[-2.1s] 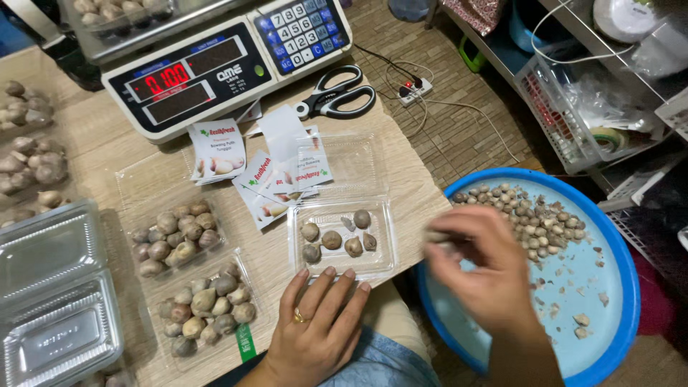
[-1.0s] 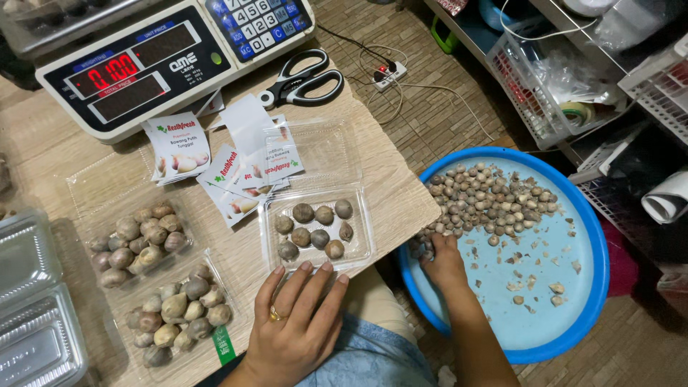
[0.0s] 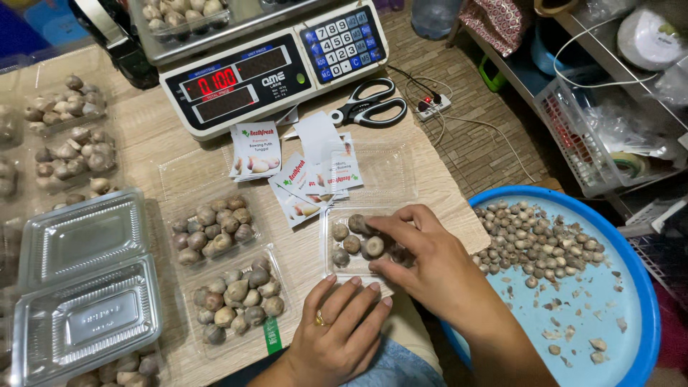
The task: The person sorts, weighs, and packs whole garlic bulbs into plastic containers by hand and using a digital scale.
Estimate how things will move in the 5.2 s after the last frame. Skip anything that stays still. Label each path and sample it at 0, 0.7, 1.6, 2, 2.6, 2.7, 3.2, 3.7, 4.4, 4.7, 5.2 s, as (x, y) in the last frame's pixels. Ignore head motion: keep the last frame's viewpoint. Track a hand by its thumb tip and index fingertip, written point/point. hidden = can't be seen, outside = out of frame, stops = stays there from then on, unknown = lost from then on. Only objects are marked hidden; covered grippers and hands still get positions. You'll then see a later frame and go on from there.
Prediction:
handful of garlic bulbs: hidden hidden hidden (457, 264) (487, 310) (493, 313) (464, 279) (413, 259) (397, 262) stops
left hand: (380, 327)/(388, 303) (382, 328)/(390, 300) (382, 325)/(392, 297) (381, 322)/(391, 297) (381, 326)/(391, 297) (381, 324)/(391, 297) (379, 322)/(390, 296) (386, 322)/(391, 298) (387, 324)/(389, 301) (385, 324)/(393, 295) (399, 315)/(398, 271)
right hand: (376, 266)/(366, 222) (391, 262)/(403, 253) (510, 300)/(520, 294) (449, 274)/(456, 262) (484, 296)/(496, 302) (495, 302)/(498, 302) (457, 283)/(464, 279) (405, 269)/(407, 246) (385, 283)/(399, 216) (422, 244)/(422, 217) (579, 253)/(584, 240)

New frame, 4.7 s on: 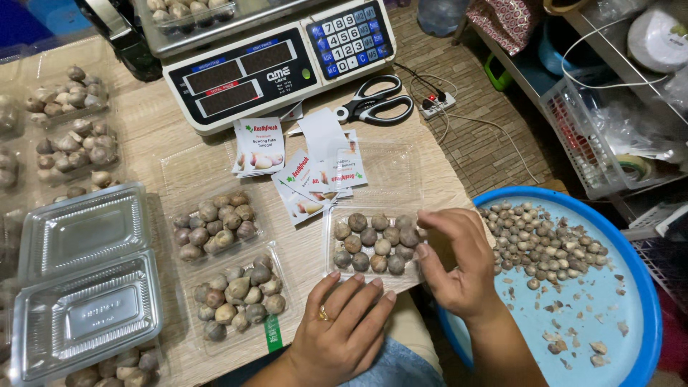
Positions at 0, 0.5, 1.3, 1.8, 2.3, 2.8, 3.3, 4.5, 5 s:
clear plastic garlic container: (374, 243) (374, 243) (374, 243) (371, 243) (385, 231) (384, 144) outside outside outside
left hand: (384, 325)/(392, 296) (397, 317)/(397, 272) (396, 346)/(399, 329) (383, 341)/(384, 318) (355, 262)/(330, 227) (333, 187)/(314, 138) outside outside/(92, 334) (211, 355)/(181, 359)
right hand: (422, 245)/(423, 217) (581, 257)/(587, 244) (521, 266)/(542, 254) (392, 249)/(399, 227) (426, 234)/(428, 206) (444, 139)/(437, 101) outside unknown

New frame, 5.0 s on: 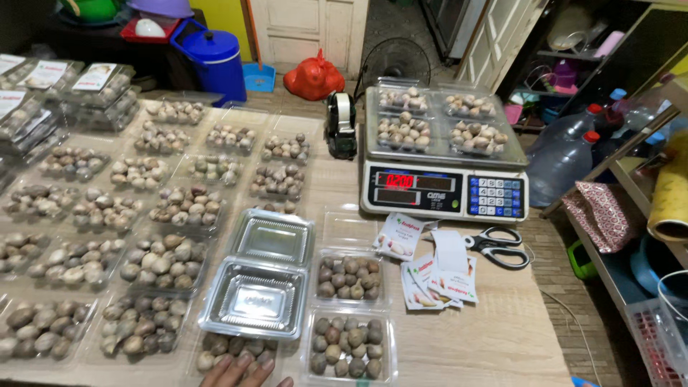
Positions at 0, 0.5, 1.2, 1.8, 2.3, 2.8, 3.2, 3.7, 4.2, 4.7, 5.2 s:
clear plastic garlic container: (403, 131) (403, 131) (403, 131) (403, 131) (403, 131) (403, 131) (403, 131) (403, 131) (403, 131) (406, 143) (388, 155)
clear plastic garlic container: (403, 100) (403, 100) (403, 100) (403, 100) (403, 100) (403, 100) (403, 100) (403, 100) (403, 100) (404, 106) (393, 119)
empty clear clamshell containers: (261, 274) (261, 274) (256, 263) outside hidden hidden hidden hidden hidden hidden hidden
left hand: (289, 376)/(272, 364) (224, 355)/(222, 333) (224, 337)/(224, 318) (275, 376)/(278, 367) (323, 379)/(326, 370) (305, 383)/(306, 371) (307, 368)/(309, 374) (286, 366)/(301, 366) (375, 140)/(368, 135) (381, 101)/(370, 112) (362, 118)/(357, 130)

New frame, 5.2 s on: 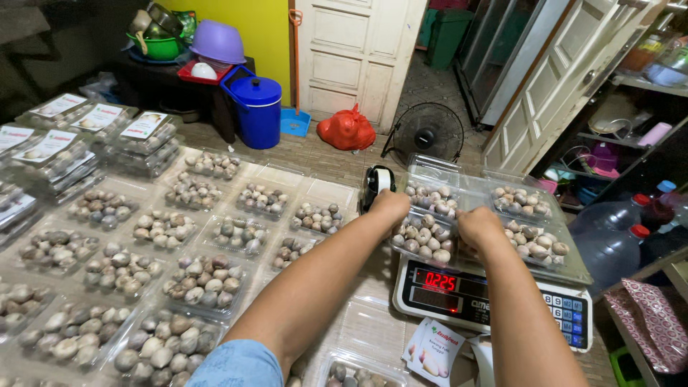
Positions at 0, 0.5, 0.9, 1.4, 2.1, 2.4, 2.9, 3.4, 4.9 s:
clear plastic garlic container: (521, 201) (521, 201) (521, 201) (521, 201) (521, 201) (521, 201) (521, 201) (494, 210) (304, 243)
clear plastic garlic container: (534, 243) (534, 243) (534, 243) (534, 243) (534, 243) (534, 243) (521, 241) (496, 251) (297, 291)
clear plastic garlic container: (424, 239) (384, 295) outside outside outside stops
clear plastic garlic container: (432, 200) (397, 241) (308, 309) (275, 352) (267, 355) stops
left hand: (399, 195)/(391, 204) (366, 237)/(367, 237) (268, 313)/(279, 317) (233, 360)/(237, 351) (241, 359)/(235, 332) (336, 314)/(325, 288) (444, 225)/(430, 223) (469, 213)/(460, 216) (276, 252)/(270, 248)
right hand: (456, 213)/(464, 224) (429, 257)/(431, 258) (346, 335)/(346, 333) (307, 382)/(309, 383) (350, 383)/(357, 355) (537, 244)/(541, 242) (544, 212)/(544, 216) (519, 229)/(524, 233) (329, 262)/(339, 263)

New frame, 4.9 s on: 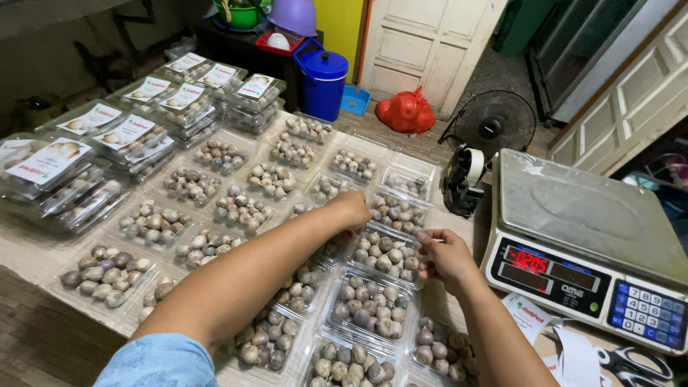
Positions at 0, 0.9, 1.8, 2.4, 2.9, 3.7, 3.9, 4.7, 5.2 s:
clear plastic garlic container: outside outside outside outside outside outside outside (400, 268) (340, 193)
clear plastic garlic container: (443, 352) (443, 352) (443, 352) outside outside outside outside (404, 210) (354, 157)
left hand: (373, 217)/(364, 214) (404, 384)/(411, 345) outside outside outside outside outside (367, 214)/(372, 207) (330, 161)/(336, 156)
right hand: (419, 234)/(424, 237) outside outside outside outside outside outside (443, 232)/(445, 236) (376, 173)/(379, 177)

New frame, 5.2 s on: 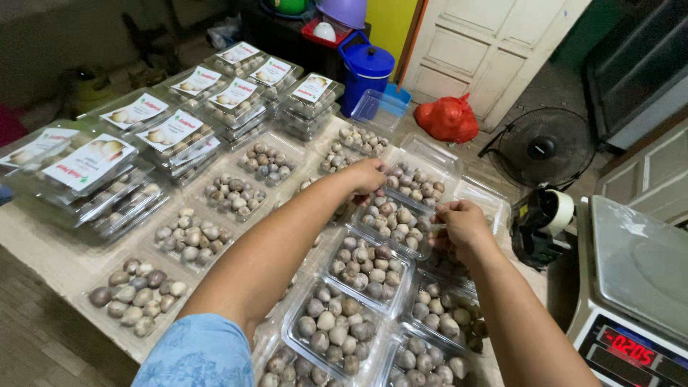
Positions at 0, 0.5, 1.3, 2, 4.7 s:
clear plastic garlic container: (392, 224) (392, 228) (419, 248) hidden hidden
clear plastic garlic container: (414, 184) (410, 190) (444, 219) hidden hidden
left hand: (382, 182)/(388, 176) (383, 187)/(373, 183) (404, 258)/(403, 231) outside outside
right hand: (437, 205)/(439, 209) (430, 212)/(435, 220) outside outside outside

